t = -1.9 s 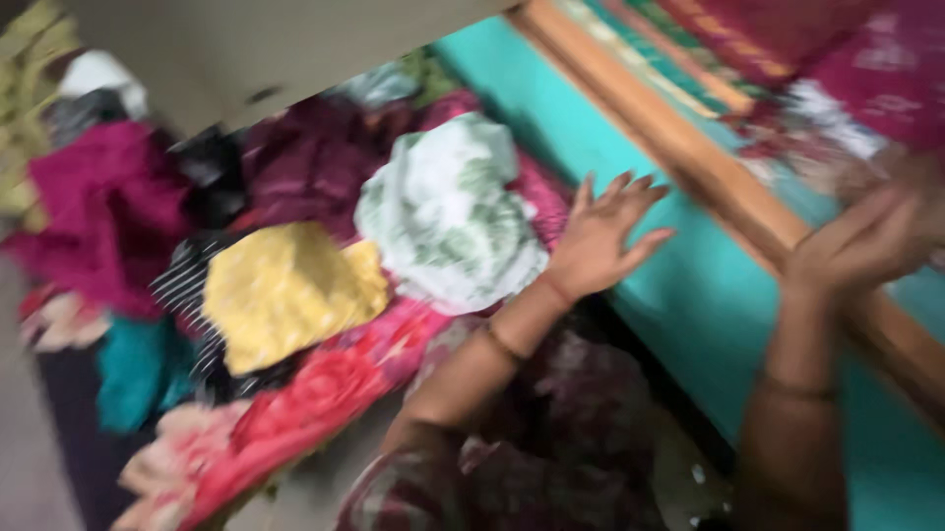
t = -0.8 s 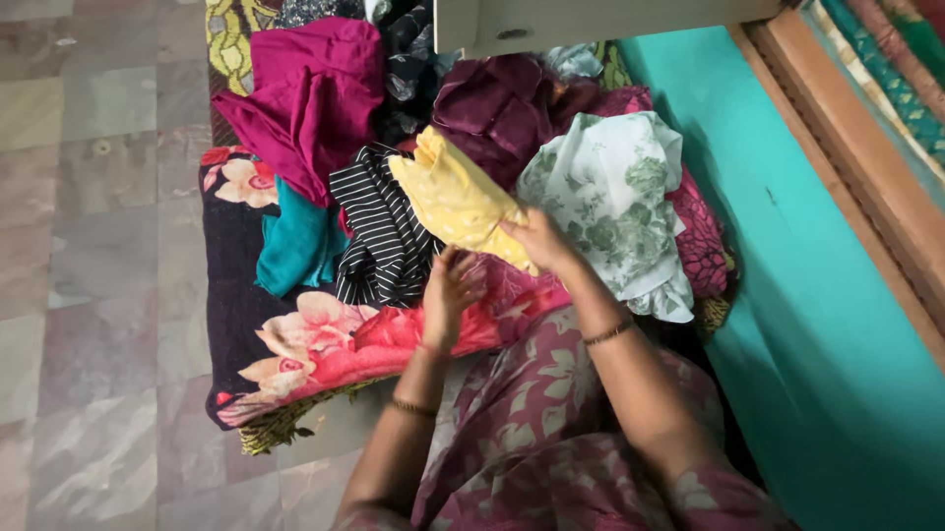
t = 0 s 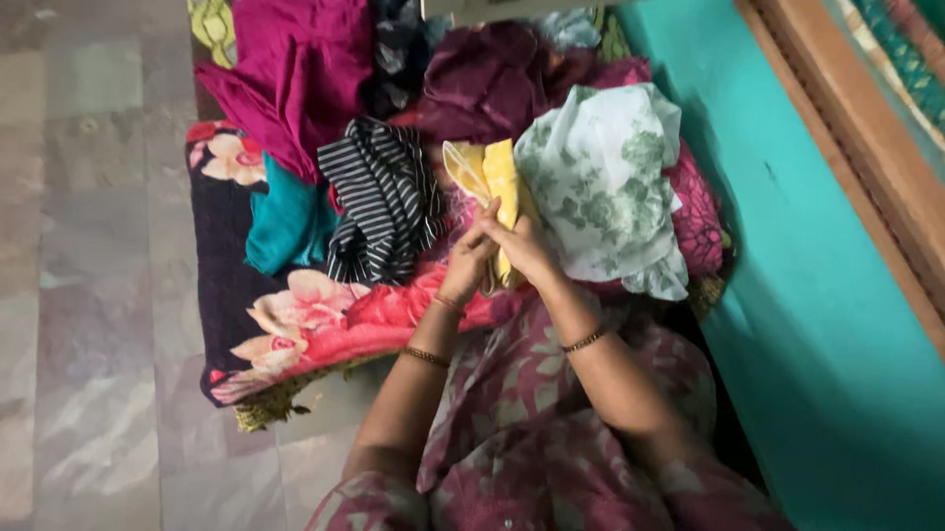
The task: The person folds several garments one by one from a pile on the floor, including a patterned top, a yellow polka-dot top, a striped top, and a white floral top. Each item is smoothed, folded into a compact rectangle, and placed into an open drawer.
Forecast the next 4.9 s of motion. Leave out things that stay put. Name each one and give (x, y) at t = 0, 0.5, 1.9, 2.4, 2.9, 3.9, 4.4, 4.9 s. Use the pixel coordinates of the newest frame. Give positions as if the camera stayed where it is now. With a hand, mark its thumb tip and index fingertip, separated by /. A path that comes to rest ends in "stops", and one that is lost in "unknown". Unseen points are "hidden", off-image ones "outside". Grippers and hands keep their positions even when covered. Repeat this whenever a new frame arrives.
yellow polka-dot top: (496, 192) (514, 193) (507, 207) (507, 212) (509, 213) (507, 211) (504, 213) (512, 212)
left hand: (496, 239)/(492, 204) (421, 238)/(414, 193) (484, 209)/(462, 197) (489, 225)/(482, 210) (503, 232)/(501, 199) (519, 218)/(515, 204) (519, 211)/(505, 206) (502, 234)/(511, 220)
right hand: (489, 218)/(490, 202) (614, 170)/(608, 179) (505, 224)/(508, 213) (582, 212)/(582, 201) (589, 218)/(600, 226) (558, 252)/(629, 209) (595, 247)/(615, 225) (611, 253)/(616, 226)

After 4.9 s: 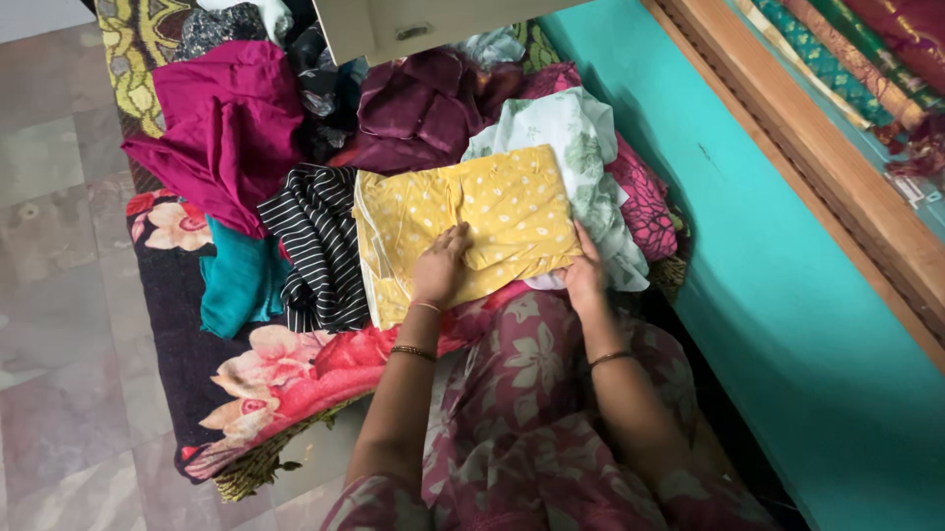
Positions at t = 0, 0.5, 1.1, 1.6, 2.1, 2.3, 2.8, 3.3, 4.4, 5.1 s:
yellow polka-dot top: (464, 229) (466, 229) (465, 225) (469, 227) (471, 224) (459, 217) (423, 214) (397, 236) (427, 210) (401, 231)
left hand: (461, 250)/(467, 235) (484, 250)/(464, 212) (469, 260)/(456, 197) (513, 210)/(507, 179) (463, 219)/(449, 187) (457, 219)/(439, 186) (458, 225)/(448, 202) (398, 318)/(401, 310) (374, 255)/(333, 251) (388, 227)/(424, 211)
right hand: (571, 250)/(572, 223) (558, 232)/(560, 230) (571, 227)/(572, 216) (577, 229)/(575, 222) (572, 229)/(571, 220) (541, 220)/(541, 208) (429, 236)/(428, 221) (378, 286)/(390, 266) (472, 226)/(460, 209) (475, 237)/(491, 218)

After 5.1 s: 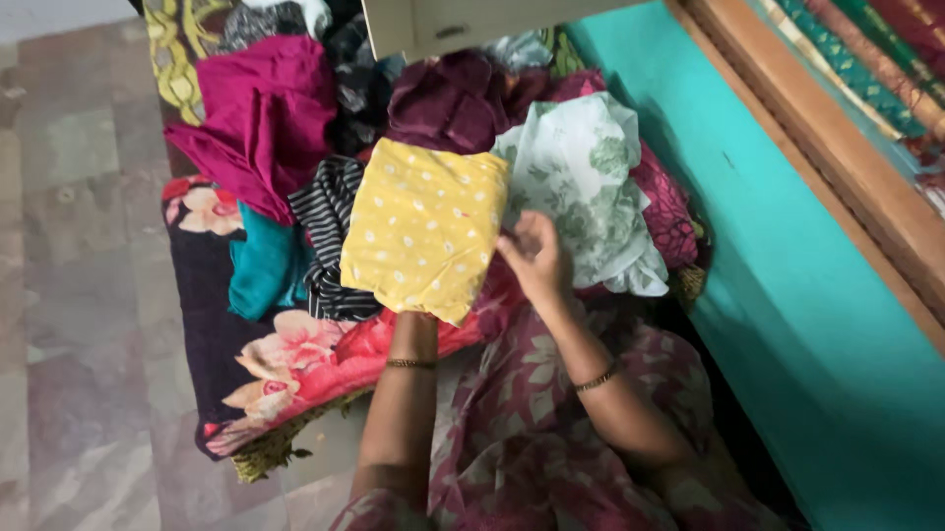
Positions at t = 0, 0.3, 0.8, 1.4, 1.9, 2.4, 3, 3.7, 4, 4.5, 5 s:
yellow polka-dot top: (425, 229) (434, 224) (477, 224) (653, 256) outside outside outside outside hidden hidden hidden
black and white striped top: (325, 239) (325, 239) (325, 239) (325, 239) (325, 239) (325, 239) (325, 239) (325, 239) (325, 239) (364, 244) (370, 238)
left hand: (412, 223)/(448, 210) (420, 219)/(457, 207) (458, 211)/(496, 203) (589, 213)/(625, 220) (840, 216)/(813, 146) outside outside (758, 233)/(776, 195) (533, 212)/(527, 187) (415, 241)/(388, 214) (349, 235)/(318, 236)
right hand: (499, 238)/(515, 220) (491, 219)/(497, 213) (717, 247)/(723, 250) (721, 264)/(718, 247) outside outside outside (802, 219)/(798, 212) (540, 216)/(553, 193) (519, 240)/(523, 207) (484, 242)/(486, 222)

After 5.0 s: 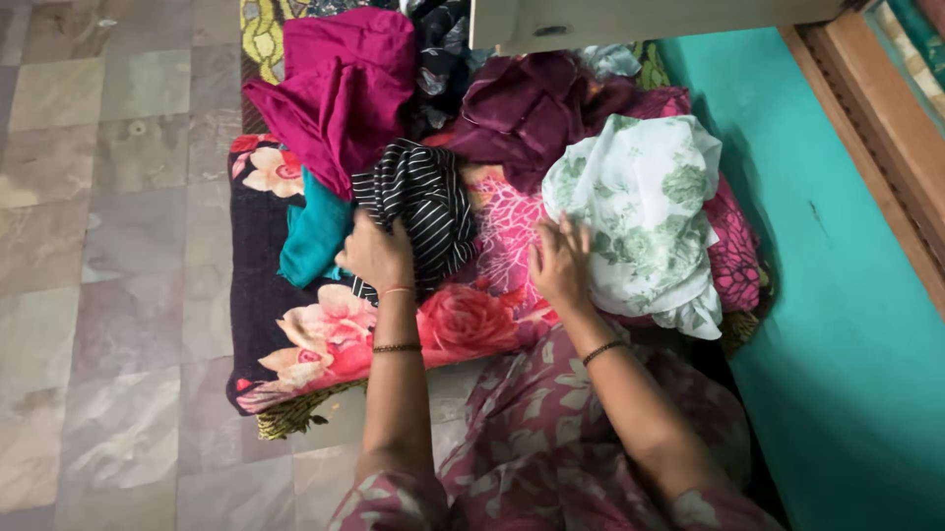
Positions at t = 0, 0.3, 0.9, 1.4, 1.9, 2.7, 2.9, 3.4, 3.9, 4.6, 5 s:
black and white striped top: (413, 218) (433, 225) (513, 223) (519, 227) (551, 204) (570, 212) (568, 213) (580, 212) (586, 217) (587, 215) (576, 221)
left hand: (397, 215)/(368, 211) (499, 256)/(493, 257) (428, 248)/(380, 224) (410, 237)/(377, 236) (398, 245)/(383, 231) (428, 248)/(409, 257) (428, 237)/(413, 250) (452, 261)/(442, 266) (489, 285)/(478, 261) (460, 237)/(453, 204) (424, 230)/(395, 221)
right hand: (531, 244)/(538, 224) (499, 225)/(493, 224) (597, 180)/(596, 180) (597, 204)/(609, 222) (677, 134)/(691, 128) (706, 164)/(724, 161) (604, 200)/(615, 192) (518, 215)/(524, 213) (703, 187)/(707, 187) (692, 186)/(697, 188) (748, 161)/(741, 163)

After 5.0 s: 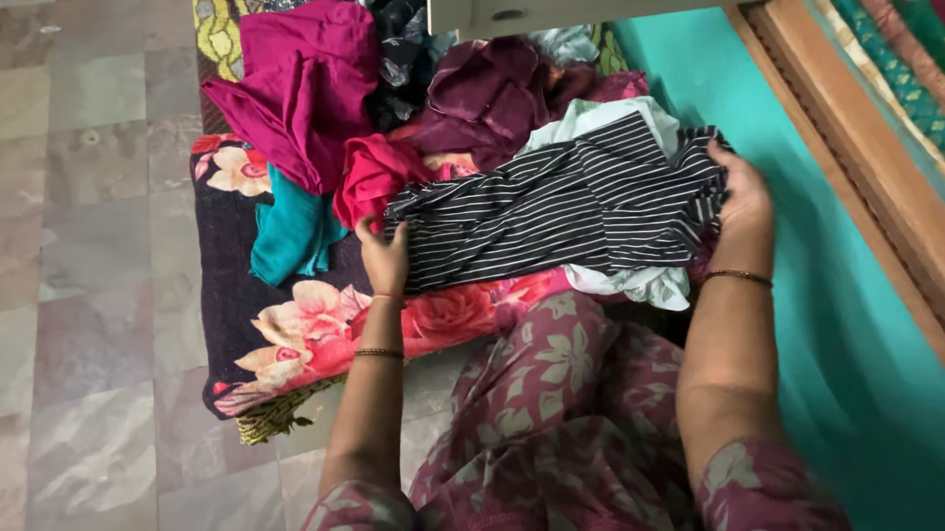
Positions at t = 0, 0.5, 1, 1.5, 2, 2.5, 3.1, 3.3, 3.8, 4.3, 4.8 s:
black and white striped top: (549, 209) (559, 207) (519, 206) (467, 229) (477, 234) (483, 230) (485, 169) (468, 208) (474, 210) (477, 205) (482, 208)
left hand: (401, 227)/(370, 220) (378, 240)/(388, 226) (363, 220)/(398, 223) (368, 230)/(364, 227) (359, 212)/(368, 221) (369, 214)/(364, 194) (357, 223)/(354, 217) (347, 279)/(357, 271) (419, 203)/(425, 170) (453, 168)/(456, 154) (426, 251)/(425, 245)
right hand: (712, 141)/(707, 144) (728, 122)/(721, 126) (437, 148)/(441, 156) (561, 171)/(562, 166) (577, 165)/(580, 170) (619, 137)/(618, 131) (641, 183)/(632, 176) (623, 215)/(613, 215) (561, 224)/(579, 201) (607, 227)/(600, 222) (623, 235)/(616, 235)

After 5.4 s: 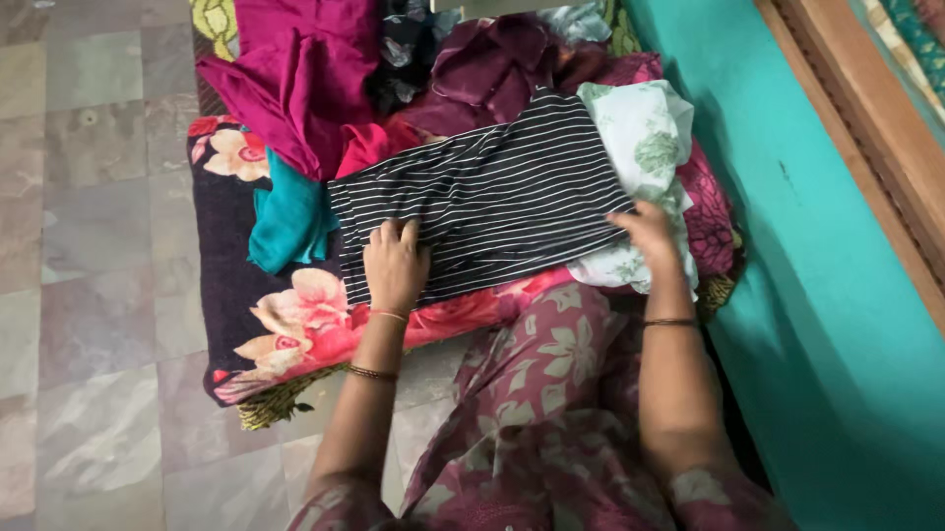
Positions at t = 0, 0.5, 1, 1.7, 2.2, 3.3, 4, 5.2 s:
black and white striped top: (480, 199) (447, 215) (412, 231) (410, 231) (476, 198) (487, 271) (669, 269) outside
left hand: (427, 247)/(413, 218) (352, 204)/(377, 202) (377, 235)/(370, 215) (379, 250)/(335, 239) (402, 219)/(405, 210) (448, 231)/(495, 220) (591, 238)/(645, 246) outside
right hand: (612, 214)/(618, 208) (498, 186)/(500, 174) (462, 231)/(461, 225) (449, 218)/(456, 217) (507, 172)/(496, 159) (518, 216)/(518, 214) (763, 240)/(764, 221) outside

